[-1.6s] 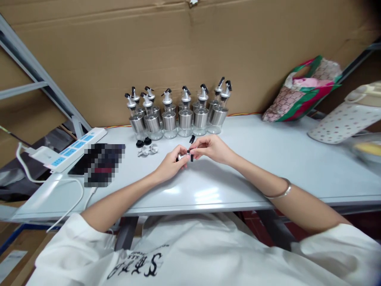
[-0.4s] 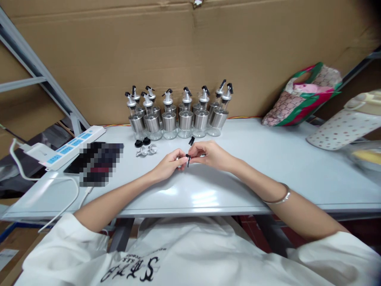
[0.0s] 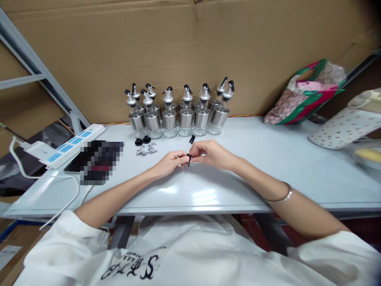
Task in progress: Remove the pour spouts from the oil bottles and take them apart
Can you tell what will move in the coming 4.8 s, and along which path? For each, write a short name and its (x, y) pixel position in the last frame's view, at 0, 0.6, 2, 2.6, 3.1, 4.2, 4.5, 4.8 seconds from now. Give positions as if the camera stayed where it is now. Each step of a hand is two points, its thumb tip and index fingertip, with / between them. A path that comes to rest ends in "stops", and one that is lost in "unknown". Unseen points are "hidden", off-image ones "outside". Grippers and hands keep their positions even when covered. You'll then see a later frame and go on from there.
silver pour spout with black stopper: (182, 160) (182, 161) (183, 162) (183, 162) (181, 161) (174, 191) (171, 200) (189, 147)
left hand: (191, 158)/(187, 166) (191, 162)/(186, 168) (192, 169)/(191, 164) (192, 170)/(189, 165) (191, 167)/(185, 157) (181, 149)/(179, 145) (183, 149)/(182, 148) (181, 142)/(184, 152)
right hand: (189, 161)/(193, 159) (190, 163)/(193, 161) (193, 160)/(195, 164) (193, 162)/(194, 164) (191, 161)/(186, 163) (158, 226)/(161, 217) (164, 209)/(171, 203) (190, 140)/(191, 151)

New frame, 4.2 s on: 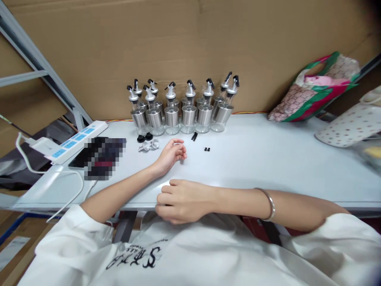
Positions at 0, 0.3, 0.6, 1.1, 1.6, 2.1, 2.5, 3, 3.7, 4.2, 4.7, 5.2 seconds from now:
silver pour spout with black stopper: (176, 187) (174, 196) (192, 144) (185, 151) (183, 150) (184, 154) (185, 156) (186, 154) (186, 154) stops
left hand: (183, 146)/(182, 142) (186, 146)/(185, 145) (184, 139)/(187, 149) (186, 143)/(183, 147) (189, 144)/(188, 151) (190, 148)/(190, 153) (192, 151)/(190, 158) (193, 153)/(188, 156) (194, 156)/(189, 156) (193, 153)/(189, 158) (193, 154)/(189, 159) (194, 160)/(188, 162)
right hand: (161, 221)/(164, 212) (167, 204)/(174, 199) (194, 136)/(194, 148) (191, 152)/(191, 143) (195, 149)/(188, 152) (198, 148)/(194, 152) (197, 147)/(192, 152) (197, 148)/(192, 151) (195, 149)/(194, 153) (195, 151)/(195, 153) (195, 152)/(195, 153) (195, 156)/(196, 157)

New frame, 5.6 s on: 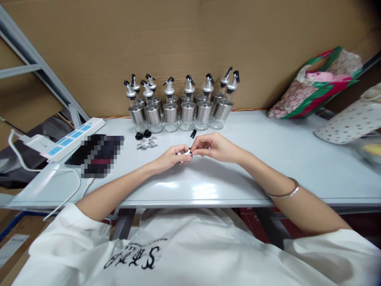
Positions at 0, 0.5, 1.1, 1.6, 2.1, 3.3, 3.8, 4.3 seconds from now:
small black spout lever: (190, 152) (191, 150) (192, 160) (191, 159) (192, 160) (191, 149) (190, 140) (190, 140)
left hand: (192, 158)/(188, 159) (192, 158)/(191, 159) (197, 171)/(194, 165) (192, 168)/(195, 163) (190, 172)/(197, 166) (195, 155)/(191, 150) (187, 140)/(192, 152) (185, 137)/(191, 149)
right hand: (193, 154)/(194, 155) (192, 154)/(188, 150) (193, 164)/(190, 159) (192, 164)/(189, 158) (193, 166)/(190, 160) (193, 149)/(195, 149) (187, 155)/(184, 140) (188, 153)/(181, 136)

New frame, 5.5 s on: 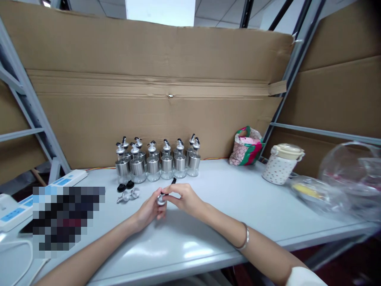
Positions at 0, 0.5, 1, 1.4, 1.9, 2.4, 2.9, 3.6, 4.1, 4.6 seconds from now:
silver pour spout with black stopper: (161, 199) (163, 201) (164, 196) (164, 197) (164, 196) (164, 197) (164, 196) (159, 190) stops
small black spout lever: (164, 194) (166, 195) (166, 189) (166, 190) (166, 189) (167, 190) (167, 188) (160, 183) stops
glass oil bottle with steel sleeve: hidden hidden hidden hidden hidden (179, 153) (184, 144) (175, 189) (171, 203) (170, 203)
left hand: (163, 188)/(164, 202) (162, 188)/(166, 200) (161, 185)/(167, 207) (162, 185)/(166, 206) (161, 185)/(167, 207) (162, 185)/(167, 207) (161, 185)/(168, 206) (164, 195)/(171, 191) (175, 216)/(172, 189) (171, 216)/(171, 189)
right hand: (163, 198)/(161, 197) (164, 199)/(161, 196) (182, 157)/(183, 153) (173, 143)/(175, 139) (173, 135)/(175, 140) (181, 145)/(175, 144) (185, 129)/(180, 125) (176, 165)/(179, 153) (163, 177)/(168, 174) (164, 182)/(159, 182)

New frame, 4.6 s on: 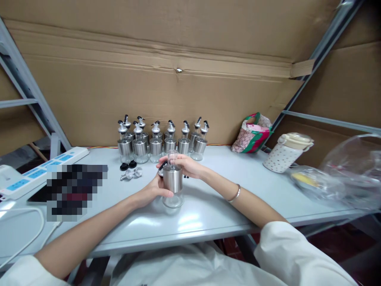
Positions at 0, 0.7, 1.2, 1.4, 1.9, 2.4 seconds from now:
silver pour spout with black stopper: (162, 170) (189, 146) (179, 145) (181, 150) (179, 148) (179, 154)
left hand: (174, 194)/(174, 170) (173, 193)/(175, 180) (173, 196)/(177, 179) (173, 197)/(177, 178) (173, 197)/(176, 176) (178, 199)/(179, 173)
right hand: (168, 162)/(162, 162) (192, 132)/(189, 135) (175, 147)/(170, 145) (180, 148)/(175, 143) (173, 158)/(173, 145) (171, 161)/(172, 155)

